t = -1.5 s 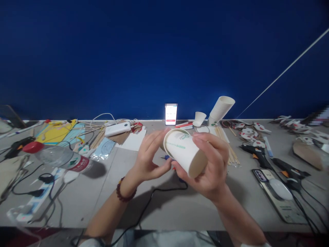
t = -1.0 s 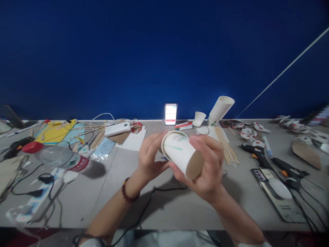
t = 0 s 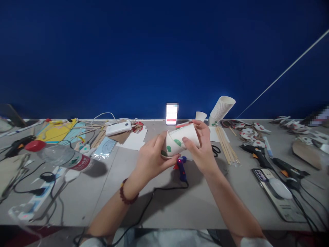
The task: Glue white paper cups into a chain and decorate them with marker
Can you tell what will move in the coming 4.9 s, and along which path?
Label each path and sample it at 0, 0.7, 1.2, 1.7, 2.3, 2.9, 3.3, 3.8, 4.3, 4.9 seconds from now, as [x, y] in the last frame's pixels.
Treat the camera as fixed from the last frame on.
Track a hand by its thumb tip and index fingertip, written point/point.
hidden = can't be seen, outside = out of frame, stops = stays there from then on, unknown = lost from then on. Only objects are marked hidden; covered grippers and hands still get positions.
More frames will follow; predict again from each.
chain of white paper cups with green print: [180, 141] [180, 141] [182, 147] [182, 149] [168, 138] [168, 144] [167, 149] [167, 149] [169, 135] [178, 132]
left hand: [177, 154]/[169, 134] [177, 154]/[171, 133] [180, 155]/[173, 131] [182, 157]/[174, 134] [174, 146]/[166, 128] [175, 148]/[171, 134] [172, 143]/[172, 135] [170, 141]/[172, 135] [167, 140]/[158, 124] [157, 142]/[152, 126]
right hand: [181, 138]/[192, 122] [181, 140]/[192, 124] [176, 153]/[196, 133] [176, 156]/[195, 138] [177, 153]/[181, 137] [178, 147]/[178, 146] [177, 147]/[176, 143] [178, 145]/[177, 142] [181, 141]/[189, 114] [190, 139]/[193, 127]

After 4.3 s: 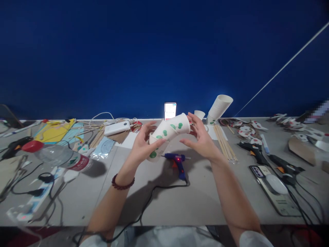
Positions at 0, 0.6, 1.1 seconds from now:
chain of white paper cups with green print: [167, 134] [176, 131] [177, 136]
left hand: [165, 139]/[156, 123] [155, 141]/[150, 125] [137, 172]/[138, 169]
right hand: [179, 139]/[187, 113] [188, 138]/[191, 126] [186, 140]/[191, 133]

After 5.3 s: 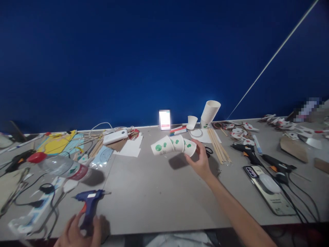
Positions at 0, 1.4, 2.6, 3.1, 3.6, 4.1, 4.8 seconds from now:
chain of white paper cups with green print: [174, 144] [164, 156] [159, 151] [161, 152] [161, 152] [160, 155] [160, 155]
white marker with blue end: [179, 132] [179, 132] [176, 136] [177, 137] [178, 137] [174, 148] [209, 168]
blue marker cap: [172, 134] [172, 134] [173, 137] [173, 137] [172, 137] [167, 148] [154, 147]
left hand: [98, 214]/[86, 210] [161, 153]/[163, 150] [158, 151]/[153, 145] [159, 152]/[158, 148] [159, 152]/[156, 147] [164, 159]/[162, 152] [123, 200]/[118, 204]
right hand: [186, 154]/[193, 141] [178, 156]/[178, 147] [179, 135]/[176, 135] [177, 136]/[175, 136] [175, 137]/[176, 138] [172, 148]/[170, 149] [208, 169]/[200, 166]

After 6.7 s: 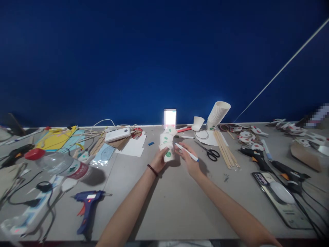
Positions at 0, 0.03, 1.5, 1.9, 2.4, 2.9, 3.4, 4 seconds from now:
white marker with blue end: [187, 152] [186, 152] [182, 161] stops
left hand: [169, 146]/[171, 144] [169, 146]/[171, 145] [163, 142]/[171, 144] stops
right hand: [181, 148]/[178, 144] [180, 149]/[178, 146] [175, 157]/[176, 158] stops

